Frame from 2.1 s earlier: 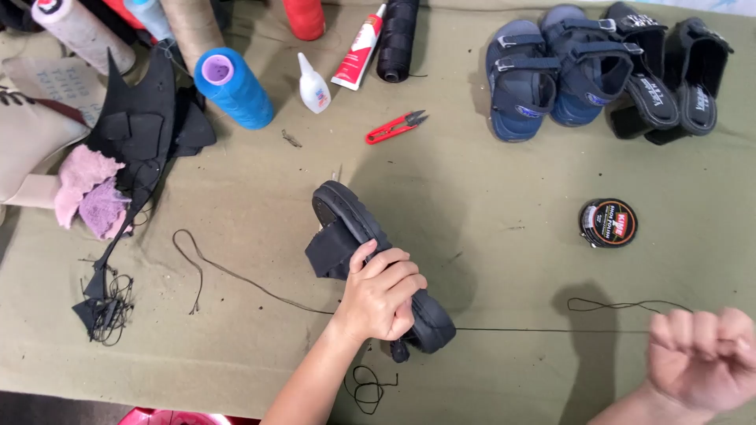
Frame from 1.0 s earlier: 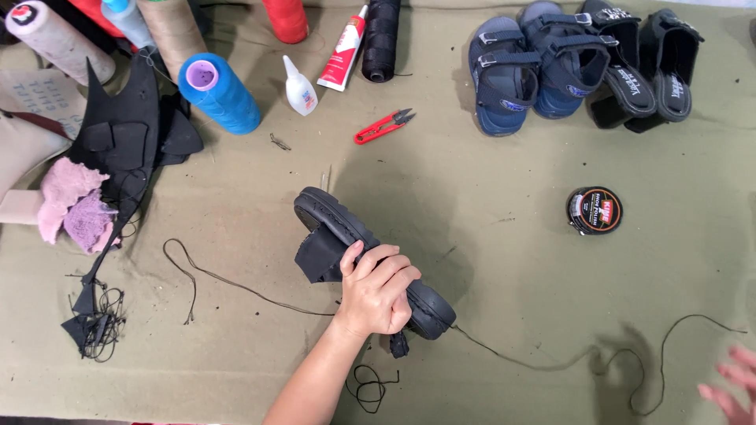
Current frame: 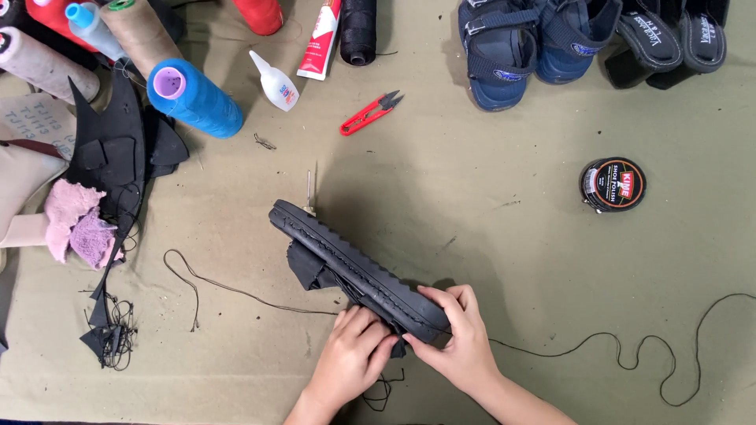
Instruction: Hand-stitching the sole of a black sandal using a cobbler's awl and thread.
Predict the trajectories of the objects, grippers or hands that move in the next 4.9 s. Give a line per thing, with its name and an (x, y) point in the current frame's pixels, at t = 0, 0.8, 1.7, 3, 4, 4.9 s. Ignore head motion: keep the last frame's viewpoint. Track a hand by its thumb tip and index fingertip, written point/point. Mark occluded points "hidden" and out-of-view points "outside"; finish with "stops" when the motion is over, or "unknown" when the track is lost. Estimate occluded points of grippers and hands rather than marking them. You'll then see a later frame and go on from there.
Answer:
long black thread: (543, 355) (534, 348) (510, 337) (524, 324) stops
left hand: (393, 337)/(384, 340) (387, 340)/(366, 352) (404, 329)/(383, 347) (339, 365)/(355, 355) (410, 328)/(415, 315) unknown
right hand: (407, 336)/(420, 291) (408, 329)/(423, 288) (445, 380)/(454, 390) (491, 332)/(496, 300) (412, 339)/(423, 292) (406, 334)/(424, 289)

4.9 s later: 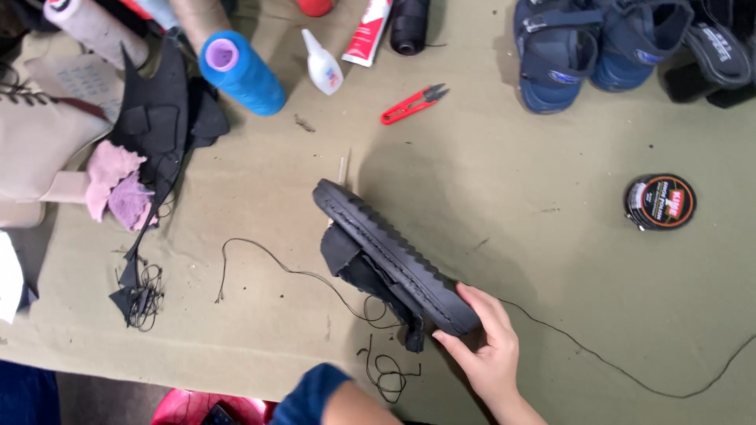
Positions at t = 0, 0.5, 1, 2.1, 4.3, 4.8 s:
black sandal: (390, 262) (390, 263) (426, 232) (444, 233) (444, 224) (444, 224)
wooden-handled awl: (340, 181) (340, 181) (340, 181) (345, 210) hidden hidden
right hand: (435, 332)/(457, 290) (436, 333)/(461, 292) (486, 297)/(500, 271) (517, 284)/(508, 271) unknown

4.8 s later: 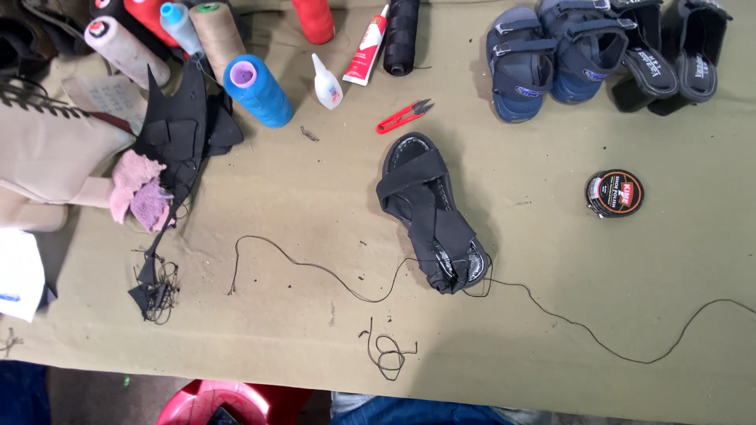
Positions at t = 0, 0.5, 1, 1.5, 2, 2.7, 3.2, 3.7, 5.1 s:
black sandal: (432, 213) (432, 213) (432, 215) (427, 210) (426, 216) (427, 215) (425, 217) (434, 226) (391, 251)
wooden-handled awl: hidden hidden (439, 206) (420, 236) (447, 267) (453, 254) (448, 263) (455, 145) (387, 330)

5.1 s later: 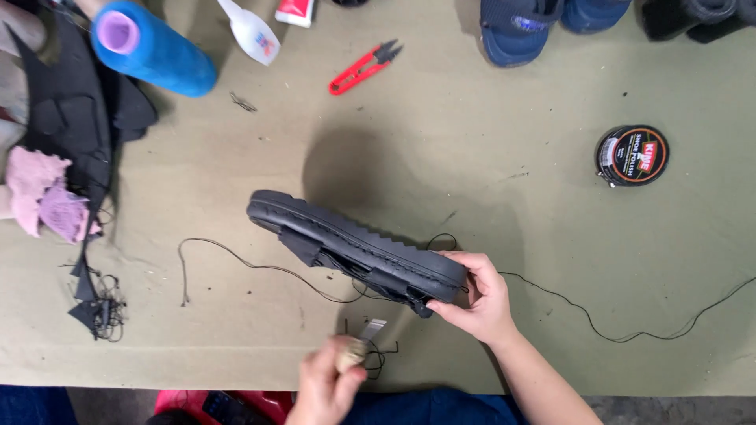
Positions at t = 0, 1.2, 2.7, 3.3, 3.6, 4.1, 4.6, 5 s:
black sandal: (357, 250) (362, 237) (359, 242) (364, 240) (366, 235) (370, 248) (379, 248) (384, 245)
wooden-handled awl: (357, 347) (401, 331) (397, 325) (399, 325) (401, 325) (409, 330) (416, 321) (424, 316)
left hand: (356, 364)/(356, 350) (404, 350)/(392, 337) (398, 343)/(391, 328) (400, 343)/(394, 328) (402, 342)/(398, 329) (412, 345)/(406, 334) (420, 336)/(417, 330) (430, 330)/(424, 322)
right hand: (430, 306)/(450, 260) (441, 293)/(468, 279) (431, 296)/(453, 242) (433, 296)/(447, 243) (430, 307)/(446, 243) (438, 298)/(447, 245) (449, 292)/(454, 241) (454, 290)/(457, 238)

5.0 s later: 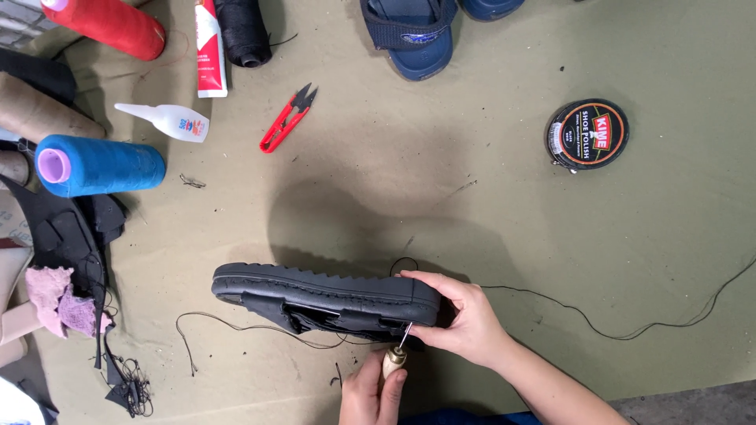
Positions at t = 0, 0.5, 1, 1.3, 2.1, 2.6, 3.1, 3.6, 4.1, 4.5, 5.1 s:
black sandal: (326, 300) (329, 297) (330, 299) (331, 300) (332, 302) (307, 308) (310, 302) (320, 298) (309, 293) stops
wooden-handled awl: (397, 354) (401, 349) (402, 348) (404, 345) (408, 339) (377, 349) (383, 341) (388, 338) (386, 334) (390, 335) (391, 331)
long black thread: (543, 295) (543, 295) (543, 295) (543, 295) (543, 295) (545, 296) (521, 230) (498, 234) (466, 256) (552, 298) (549, 293)
left hand: (400, 371)/(402, 358) (405, 365)/(400, 347) (406, 365)/(399, 344) (408, 364)/(401, 344) (412, 360)/(404, 347) (379, 366)/(377, 368) (382, 355)/(373, 351) (391, 352)/(376, 345) (388, 354)/(379, 349) (397, 355)/(392, 363) (391, 343)/(408, 356)
right hand: (409, 329)/(402, 275) (412, 326)/(405, 273) (412, 331)/(407, 275) (413, 332)/(405, 275) (419, 331)/(406, 279) (428, 323)/(422, 309) (517, 235)/(513, 244) (480, 199)/(471, 198) (432, 280)/(434, 272) (411, 299)/(414, 290) (416, 295)/(418, 281)

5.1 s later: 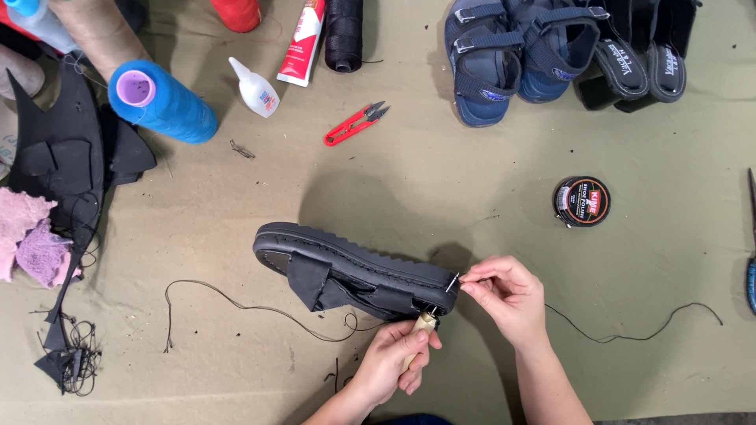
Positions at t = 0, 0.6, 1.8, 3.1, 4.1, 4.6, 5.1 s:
wooden-handled awl: (425, 322) (422, 323) (424, 298) (424, 298) (412, 304) (410, 315) (409, 320)
left hand: (426, 331)/(436, 348) (417, 325)/(435, 349) (412, 295)/(441, 320) (414, 291)/(432, 318) (400, 302)/(419, 329) (398, 312)/(417, 340) (399, 318)/(418, 346)
right hand: (465, 288)/(473, 275) (464, 286)/(468, 271) (443, 287)/(466, 244) (438, 270)/(451, 246) (427, 270)/(438, 243) stops

